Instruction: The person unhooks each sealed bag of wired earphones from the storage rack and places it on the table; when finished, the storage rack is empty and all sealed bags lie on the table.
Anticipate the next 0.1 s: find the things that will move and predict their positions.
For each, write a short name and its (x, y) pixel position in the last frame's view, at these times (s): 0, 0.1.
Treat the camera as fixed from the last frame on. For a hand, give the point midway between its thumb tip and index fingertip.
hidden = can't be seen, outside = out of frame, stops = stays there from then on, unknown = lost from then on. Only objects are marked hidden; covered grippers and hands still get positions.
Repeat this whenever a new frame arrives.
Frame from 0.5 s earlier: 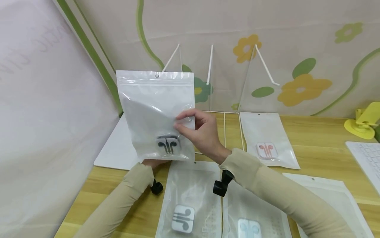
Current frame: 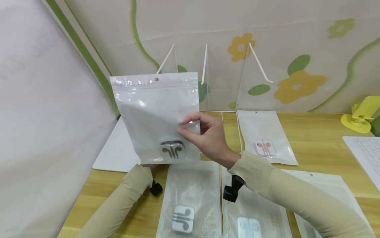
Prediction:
white sealed bag with black earphones: (160, 119) (167, 125)

